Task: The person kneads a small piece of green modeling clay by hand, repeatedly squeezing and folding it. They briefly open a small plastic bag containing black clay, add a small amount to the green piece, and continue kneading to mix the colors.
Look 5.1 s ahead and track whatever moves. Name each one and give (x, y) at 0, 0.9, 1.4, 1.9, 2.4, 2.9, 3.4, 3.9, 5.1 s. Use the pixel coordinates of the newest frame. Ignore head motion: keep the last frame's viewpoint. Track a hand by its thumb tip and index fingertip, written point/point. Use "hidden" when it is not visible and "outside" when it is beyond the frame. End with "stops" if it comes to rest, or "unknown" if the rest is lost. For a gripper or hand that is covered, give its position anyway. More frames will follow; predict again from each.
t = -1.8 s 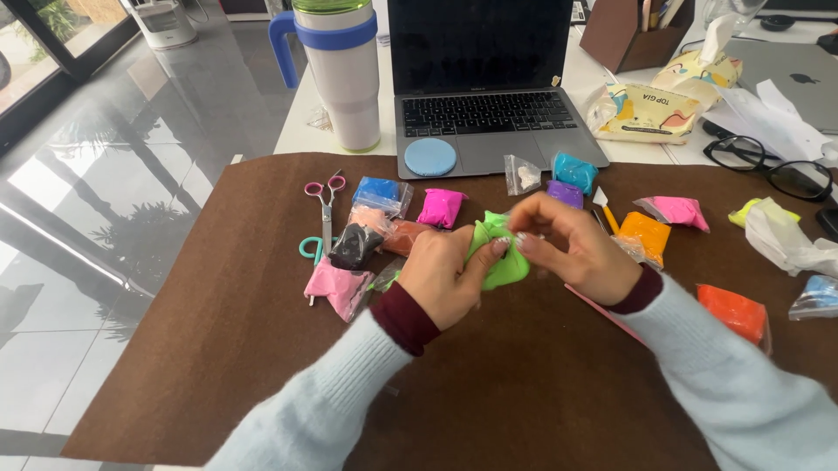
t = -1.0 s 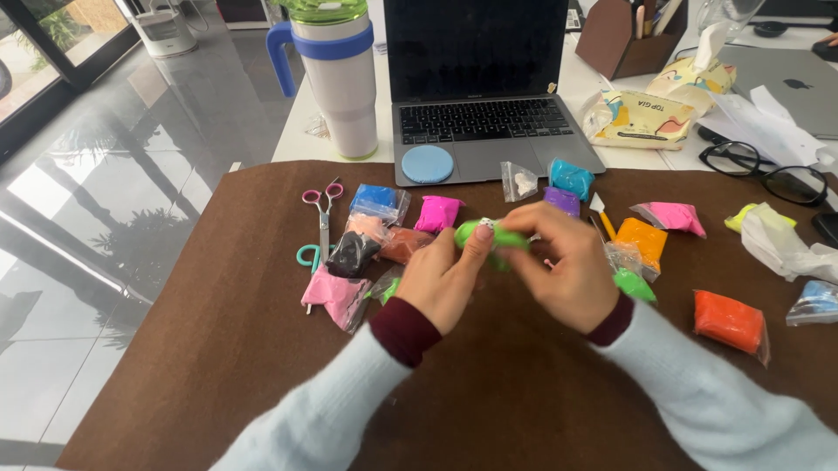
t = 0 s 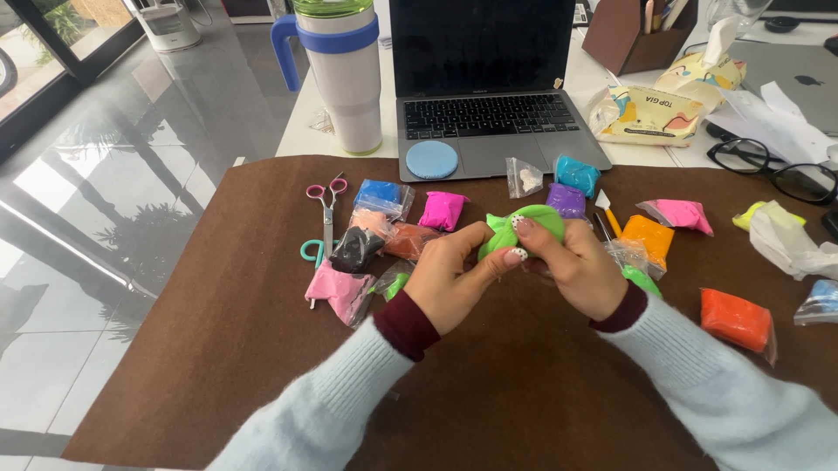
green clay lump: (521, 232) (498, 242) (518, 260) (501, 258) (497, 242) (494, 249) (478, 246) (519, 262) (498, 249)
left hand: (518, 252)/(496, 265) (490, 226)/(488, 269) (509, 252)/(507, 280) (504, 240)/(496, 268) (500, 224)/(517, 245) (486, 217)/(494, 242) (502, 239)/(483, 279) (506, 274)/(498, 274) (480, 236)/(478, 249)
right hand: (517, 214)/(511, 257) (485, 255)/(486, 226) (511, 244)/(521, 283) (523, 255)/(471, 252) (497, 260)/(490, 229) (494, 263)/(519, 267) (497, 297)/(482, 219) (537, 211)/(506, 313) (501, 251)/(503, 303)

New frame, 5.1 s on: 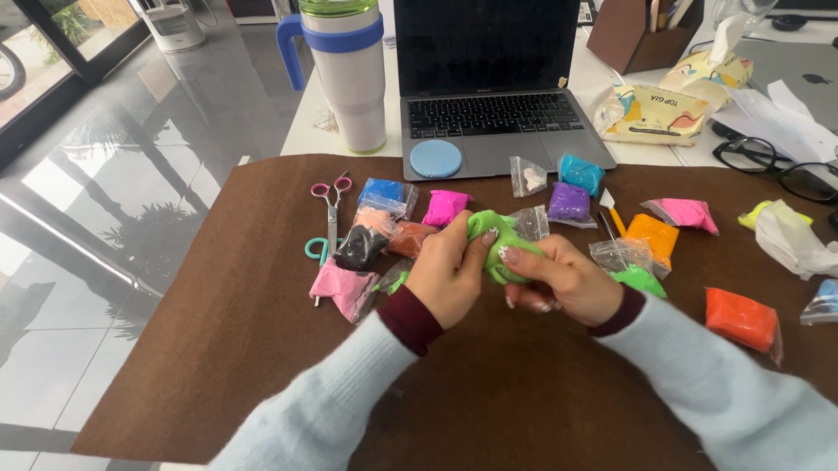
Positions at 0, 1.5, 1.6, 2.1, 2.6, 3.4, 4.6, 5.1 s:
green clay lump: (504, 247) (526, 273) (546, 256) (520, 286) (525, 285) (510, 224) (508, 244) (502, 261)
left hand: (487, 234)/(484, 248) (502, 228)/(505, 244) (548, 256)/(538, 225) (543, 338)/(548, 245) (517, 224)/(552, 216) (483, 180)/(531, 196) (491, 173)/(542, 191) (472, 176)/(535, 231)
right hand: (507, 250)/(509, 301) (514, 243)/(529, 274) (519, 223)/(522, 258) (475, 305)/(529, 356) (497, 235)/(517, 301) (524, 215)/(502, 195) (532, 208)/(495, 202) (481, 243)/(483, 242)

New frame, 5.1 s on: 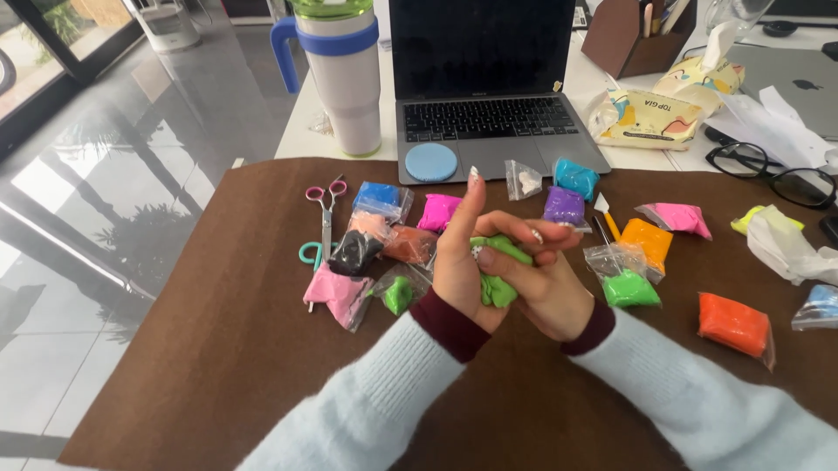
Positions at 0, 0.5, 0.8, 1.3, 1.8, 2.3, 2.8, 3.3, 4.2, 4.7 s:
green clay lump: (499, 268) (479, 262) (494, 256) (487, 254) (511, 266) (475, 271) (471, 245) (466, 242) (478, 259) (501, 238)
left hand: (469, 182)/(532, 238) (470, 170)/(488, 232) (461, 174)/(529, 205) (468, 189)/(496, 228) (496, 183)/(564, 219) (443, 172)/(484, 238) (439, 165)/(498, 186) (430, 168)/(484, 180) (454, 182)/(496, 225) (465, 183)/(516, 211)
right hand: (478, 249)/(479, 248) (488, 279)/(459, 215) (468, 284)/(481, 242) (473, 243)/(463, 204) (506, 208)/(481, 233) (475, 262)/(472, 270) (492, 282)/(486, 249) (486, 282)/(472, 238) (480, 270)/(478, 266) (471, 240)/(483, 237)

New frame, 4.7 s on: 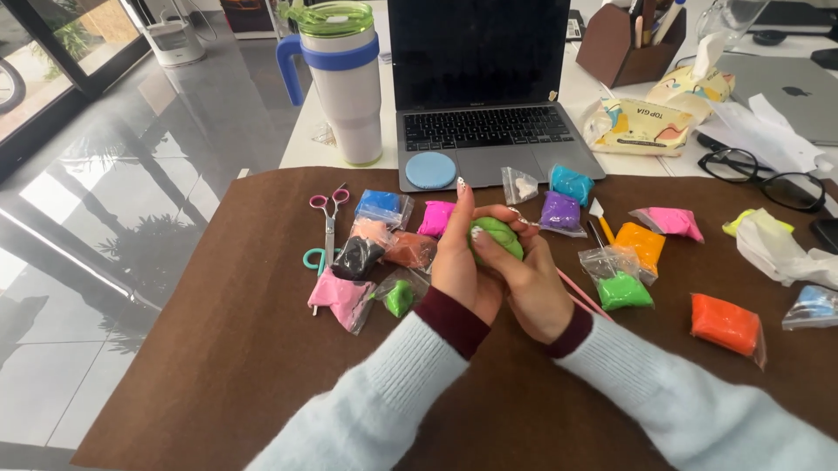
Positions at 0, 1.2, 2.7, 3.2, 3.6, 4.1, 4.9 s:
green clay lump: (495, 241) (520, 243) (494, 280) (472, 236) (507, 246) (579, 219) (576, 242)
left hand: (461, 189)/(510, 215) (499, 197)/(539, 206) (445, 180)/(477, 254) (452, 185)/(465, 198) (476, 198)/(485, 176) (391, 155)/(399, 138) (424, 276)/(421, 262)
right hand: (466, 242)/(477, 239) (489, 221)/(483, 211) (475, 280)/(466, 230) (485, 268)/(498, 197) (513, 206)/(506, 203) (541, 203)/(536, 194) (563, 190)/(566, 238)

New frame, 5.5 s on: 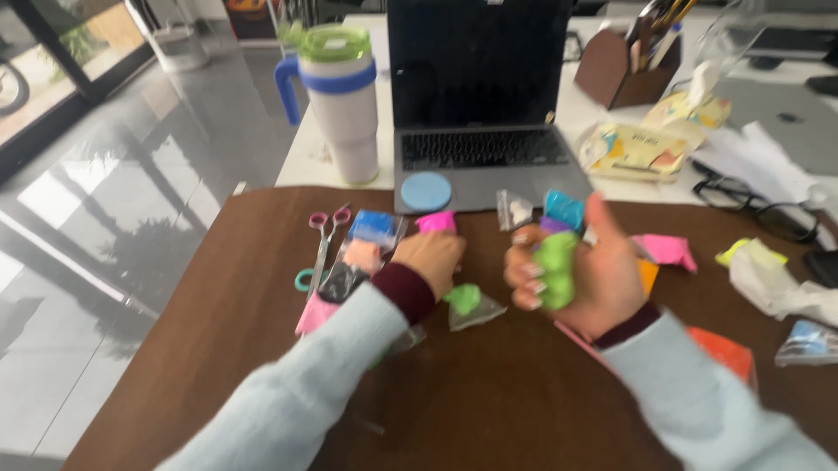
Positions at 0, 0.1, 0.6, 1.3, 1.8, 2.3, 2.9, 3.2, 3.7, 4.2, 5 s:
green clay lump: (557, 270) (536, 271) (509, 271) (493, 251) (491, 266) (487, 269) (473, 260) (486, 267) (502, 263) (487, 275) (491, 272)
left hand: (449, 273)/(450, 264) (448, 277)/(450, 262) (486, 250)/(495, 246) (510, 255)/(506, 277) (495, 258)/(492, 282) (492, 262)/(481, 287) (494, 254)/(491, 279) (497, 257)/(495, 278) (486, 258)/(495, 274) (493, 270)/(488, 276) (520, 309)/(465, 218)
right hand: (597, 194)/(515, 241) (568, 211)/(495, 230) (505, 239)/(498, 240) (524, 229)/(497, 230) (518, 243)/(496, 260) (512, 253)/(498, 266) (478, 281)/(485, 269) (498, 258)/(489, 242) (506, 254)/(512, 259) (517, 273)/(493, 258) (524, 246)/(499, 270)

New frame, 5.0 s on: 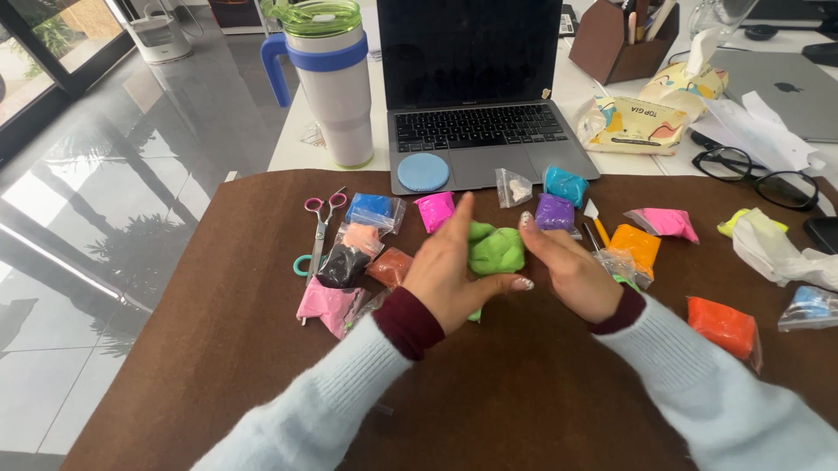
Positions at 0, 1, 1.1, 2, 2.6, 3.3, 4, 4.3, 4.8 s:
green clay lump: (495, 250) (501, 224) (492, 226) (495, 243) (499, 256) (488, 251) (522, 242) (556, 258) (528, 240)
left hand: (527, 286)/(467, 196) (506, 250)/(489, 245) (499, 246)/(490, 222) (500, 234)/(496, 269) (526, 269)/(489, 296) (485, 234)/(474, 272) (520, 266)/(473, 278) (543, 281)/(496, 238) (532, 206)/(506, 206)
right hand: (529, 223)/(503, 249) (512, 228)/(483, 229) (562, 198)/(486, 210) (529, 248)/(492, 195) (495, 269)/(494, 254) (481, 294)/(473, 215) (497, 234)/(487, 214) (542, 185)/(533, 243) (550, 179)/(514, 209)

